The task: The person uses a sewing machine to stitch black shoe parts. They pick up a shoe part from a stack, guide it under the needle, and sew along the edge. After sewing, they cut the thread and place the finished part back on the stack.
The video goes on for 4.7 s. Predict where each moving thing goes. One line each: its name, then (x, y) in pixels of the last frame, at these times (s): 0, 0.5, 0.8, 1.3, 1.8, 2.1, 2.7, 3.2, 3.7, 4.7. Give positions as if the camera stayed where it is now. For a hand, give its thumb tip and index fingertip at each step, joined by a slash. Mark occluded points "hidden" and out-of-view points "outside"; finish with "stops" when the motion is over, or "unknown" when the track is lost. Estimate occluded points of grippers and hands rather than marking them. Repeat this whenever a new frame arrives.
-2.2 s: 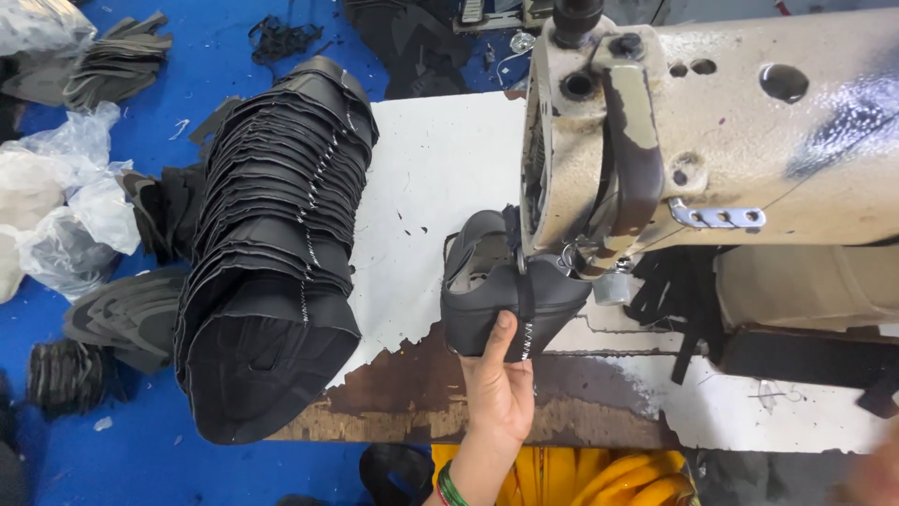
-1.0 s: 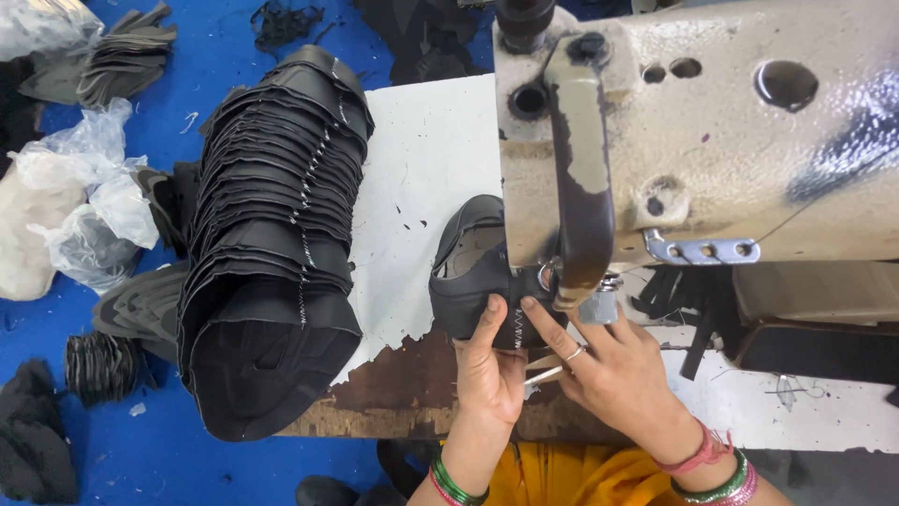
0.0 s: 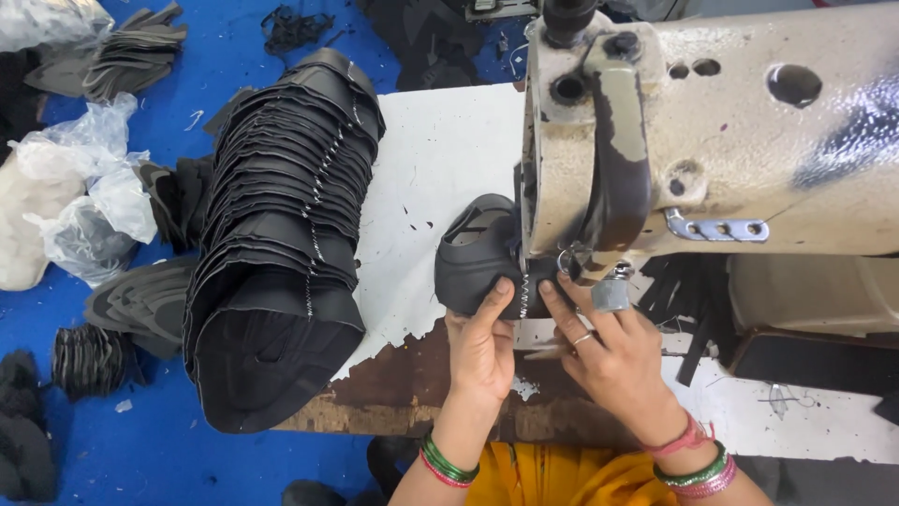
black shoe upper: (489, 264) (479, 249) (473, 244) (484, 223) (484, 223) (484, 223) (484, 223) (484, 223) (484, 223) hidden
black shoe upper: (277, 351) (277, 351) (277, 351) (229, 375) (475, 415) (535, 439) (547, 348) (539, 329) (527, 316) (550, 327)
left hand: (506, 286)/(485, 265) (498, 266)/(484, 267) (491, 284)/(484, 279) (315, 317)/(283, 319) (476, 475)/(497, 444) outside/(569, 487) (512, 300)/(509, 299) (504, 278)/(505, 273) (502, 255)/(506, 247) (562, 143)/(561, 106)
right hand: (574, 343)/(545, 287) (588, 316)/(584, 300) (595, 335)/(585, 308) unknown

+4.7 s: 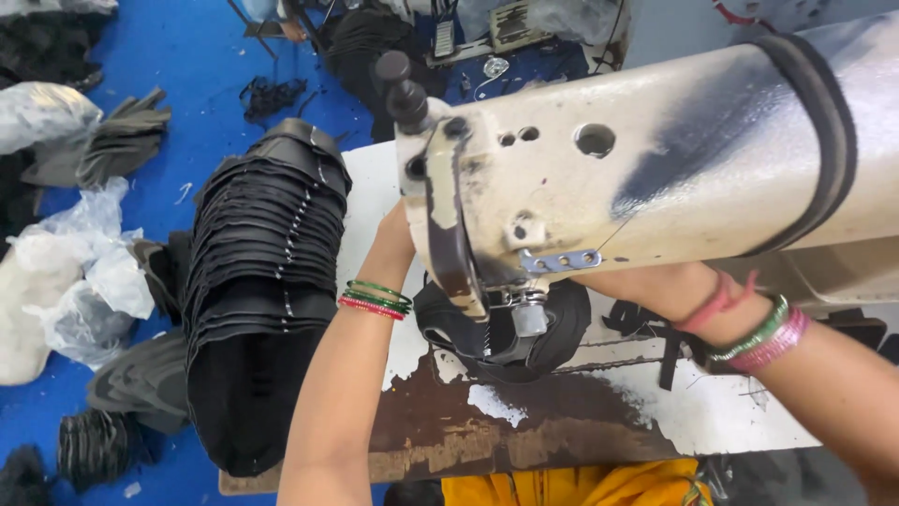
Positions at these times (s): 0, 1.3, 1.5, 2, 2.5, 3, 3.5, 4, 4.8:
black shoe upper: (503, 330) (503, 330) (503, 330) (503, 330) (482, 334) (481, 326) (480, 324) (480, 313) (471, 309)
metal thread snips: hidden hidden hidden (645, 423) (504, 405) (500, 398) (489, 395) (465, 404) (466, 387)
narrow black fabric strip: hidden (633, 251) (638, 272) (467, 451) (450, 381) (471, 356) (468, 353) (455, 356) (454, 348)
left hand: (486, 163)/(482, 130) (443, 378)/(438, 372) (547, 421)/(556, 405) (459, 416)/(447, 416) (429, 347)/(429, 343) (454, 338)/(445, 337) (454, 338)/(443, 343) (451, 324)/(438, 281) (452, 313)/(440, 271)
right hand: (550, 254)/(525, 211) (626, 259)/(622, 240) (638, 287)/(641, 257) (579, 394)/(567, 362) (511, 361)/(486, 337) (510, 358)/(485, 332) (519, 390)/(466, 330) (490, 388)/(458, 333) (503, 365)/(461, 315)

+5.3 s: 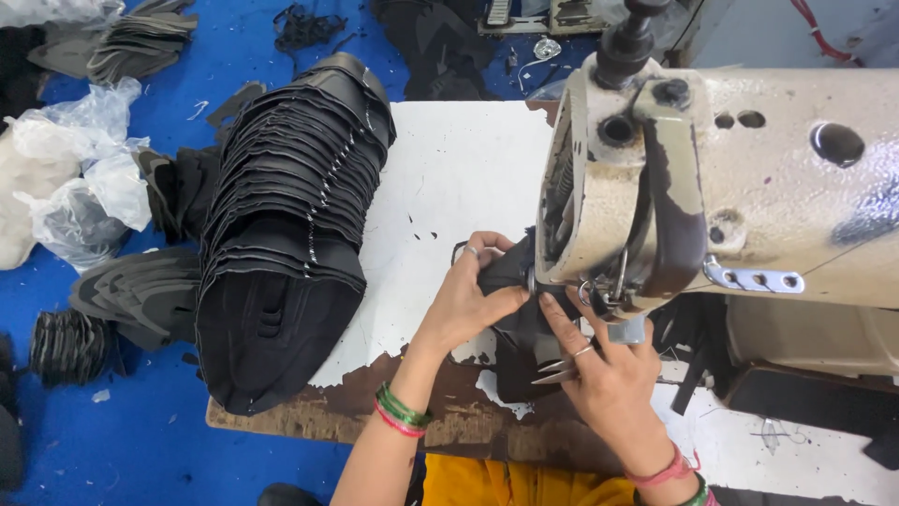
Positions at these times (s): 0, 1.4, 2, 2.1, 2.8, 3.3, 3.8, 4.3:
black shoe upper: (531, 302) (537, 303) (534, 301) (533, 301) (532, 298) (517, 281) (512, 285) (506, 281)
metal thread snips: (556, 372) (572, 365) (573, 367) (572, 364) (569, 357) (619, 392) (573, 377) (571, 374)
narrow black fabric strip: (531, 337) (546, 381) (539, 371) (538, 368) (531, 347) hidden hidden hidden
left hand: (524, 294)/(510, 251) (543, 333)/(550, 323) (541, 329)/(547, 320) (543, 324)/(549, 316) (506, 267)/(521, 256) (522, 282)/(525, 270) (520, 287)/(506, 257) (519, 281)/(503, 257)
right hand: (584, 348)/(547, 298) (567, 335)/(564, 310) (581, 342)/(571, 310) (580, 345)/(576, 319) (568, 335)/(574, 306) (628, 349)/(615, 315) (598, 356)/(556, 297) (593, 358)/(555, 295)

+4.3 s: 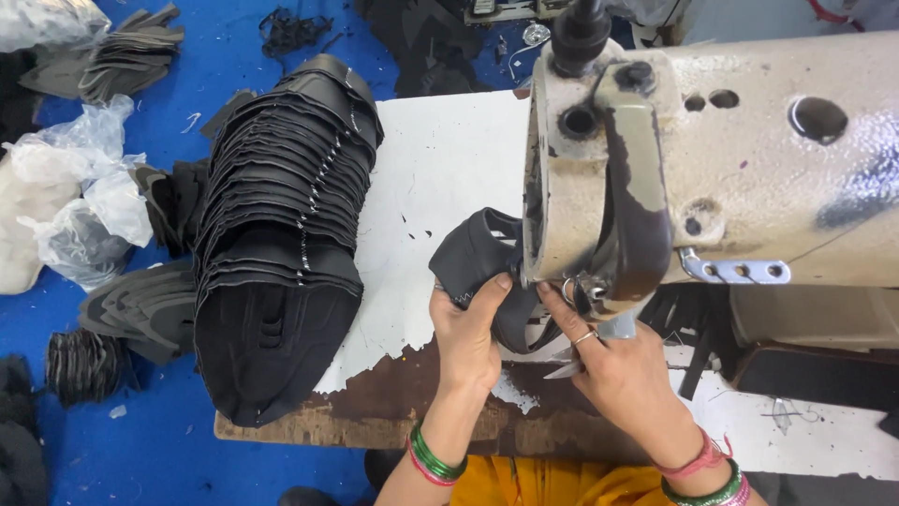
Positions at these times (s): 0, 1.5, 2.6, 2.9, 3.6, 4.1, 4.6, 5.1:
black shoe upper: (494, 278) (505, 294) (494, 287) (493, 285) (485, 265) (481, 250) (491, 234) (491, 234)
black shoe upper: (274, 344) (274, 344) (274, 344) (274, 344) (274, 344) (274, 344) (259, 359) (208, 421)
metal thread snips: (566, 370) (548, 397) (539, 375) (542, 375) (569, 340) (589, 344) (586, 393) (585, 432)
narrow black fabric strip: hidden (529, 308) hidden hidden (515, 210) (510, 178) (525, 152) (525, 152)
left hand: (507, 278)/(490, 253) (499, 334)/(498, 309) (494, 309)/(488, 285) (491, 305)/(486, 279) (503, 293)/(482, 276) (498, 289)/(485, 283) (294, 298)/(287, 289) (300, 353)/(253, 339)
right hand: (588, 351)/(545, 290) (566, 369)/(538, 327) (566, 363)/(531, 301) (567, 361)/(534, 305) (584, 331)/(562, 294) (593, 347)/(581, 302) (614, 373)/(612, 361) (570, 422)/(566, 408)

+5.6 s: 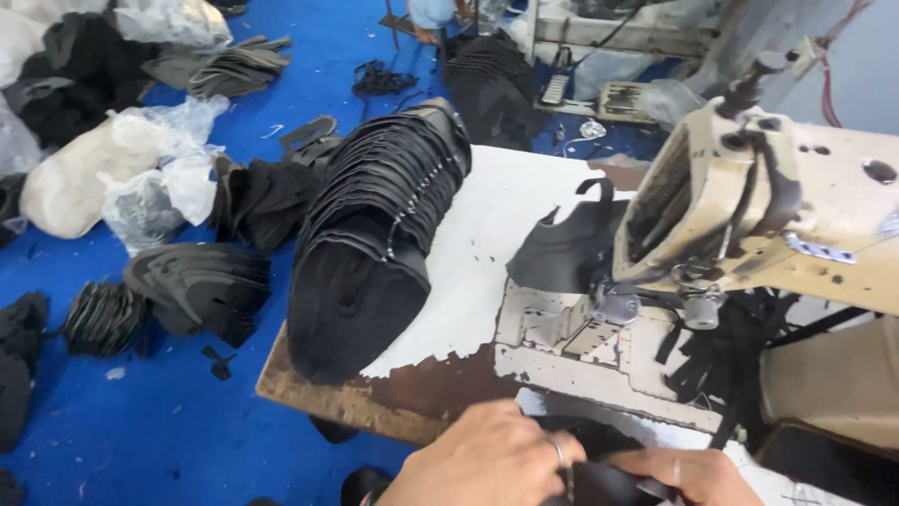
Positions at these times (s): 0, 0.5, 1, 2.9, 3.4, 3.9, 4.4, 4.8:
black shoe upper: (565, 250) (565, 250) (565, 250) hidden (687, 123) hidden hidden hidden
black shoe upper: (590, 461) (607, 351) (603, 333) stops
metal thread snips: hidden hidden hidden hidden hidden hidden (716, 439) (670, 433)
narrow black fabric strip: hidden hidden hidden hidden hidden hidden (688, 424) (577, 386)
left hand: (557, 494)/(565, 473) (586, 316)/(585, 315) (579, 285)/(577, 288) (614, 214)/(614, 172) (649, 143)/(644, 119) (584, 245)/(581, 221) (693, 410)/(700, 397) (562, 344)/(566, 330)
right hand: (633, 494)/(617, 455) (640, 331)/(645, 311) (636, 315)/(643, 294) (713, 288)/(687, 257) (684, 299)/(672, 270) (708, 323)/(710, 318) (670, 443)/(667, 426) (645, 391)/(657, 356)

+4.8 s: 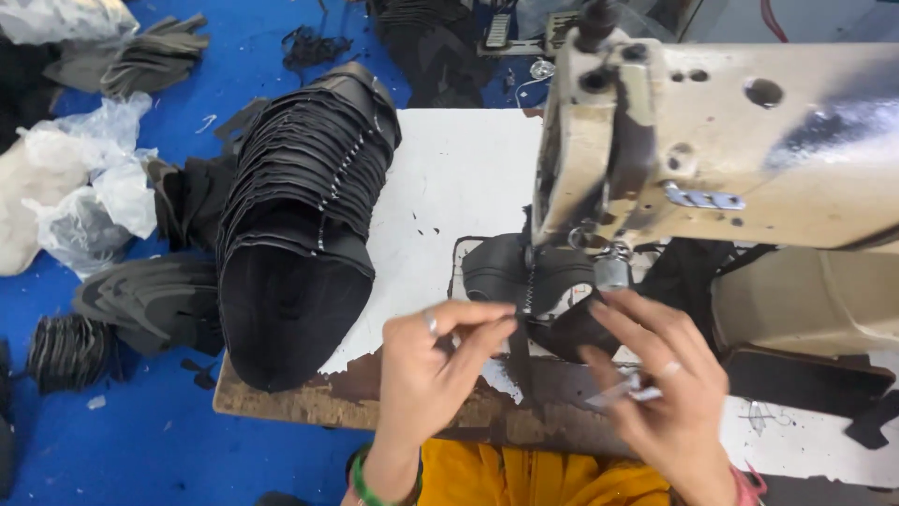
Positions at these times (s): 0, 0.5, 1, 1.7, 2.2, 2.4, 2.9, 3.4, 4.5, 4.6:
metal thread snips: (618, 391) (556, 357) (543, 357) (548, 356) (546, 359) (546, 358) (535, 356) (525, 344) (571, 354) (573, 350)
narrow black fabric strip: (518, 358) (536, 308) (536, 304) (541, 310) (544, 308) (541, 310) (536, 317) (527, 309) (532, 323) (534, 340)
left hand: (498, 317)/(501, 301) (524, 292)/(519, 287) (532, 283)/(522, 279) (528, 295)/(524, 280) (532, 285)/(523, 279) (528, 283)/(514, 271) (530, 282)/(513, 237) (525, 273)/(512, 229) (512, 318)/(529, 295) (524, 315)/(537, 301)
right hand: (593, 349)/(598, 312) (562, 331)/(566, 296) (563, 336)/(546, 291) (575, 354)/(547, 288) (579, 356)/(546, 289) (580, 359)/(546, 288) (572, 348)/(542, 285) (558, 334)/(538, 276) (554, 320)/(552, 294) (557, 318)/(554, 296)

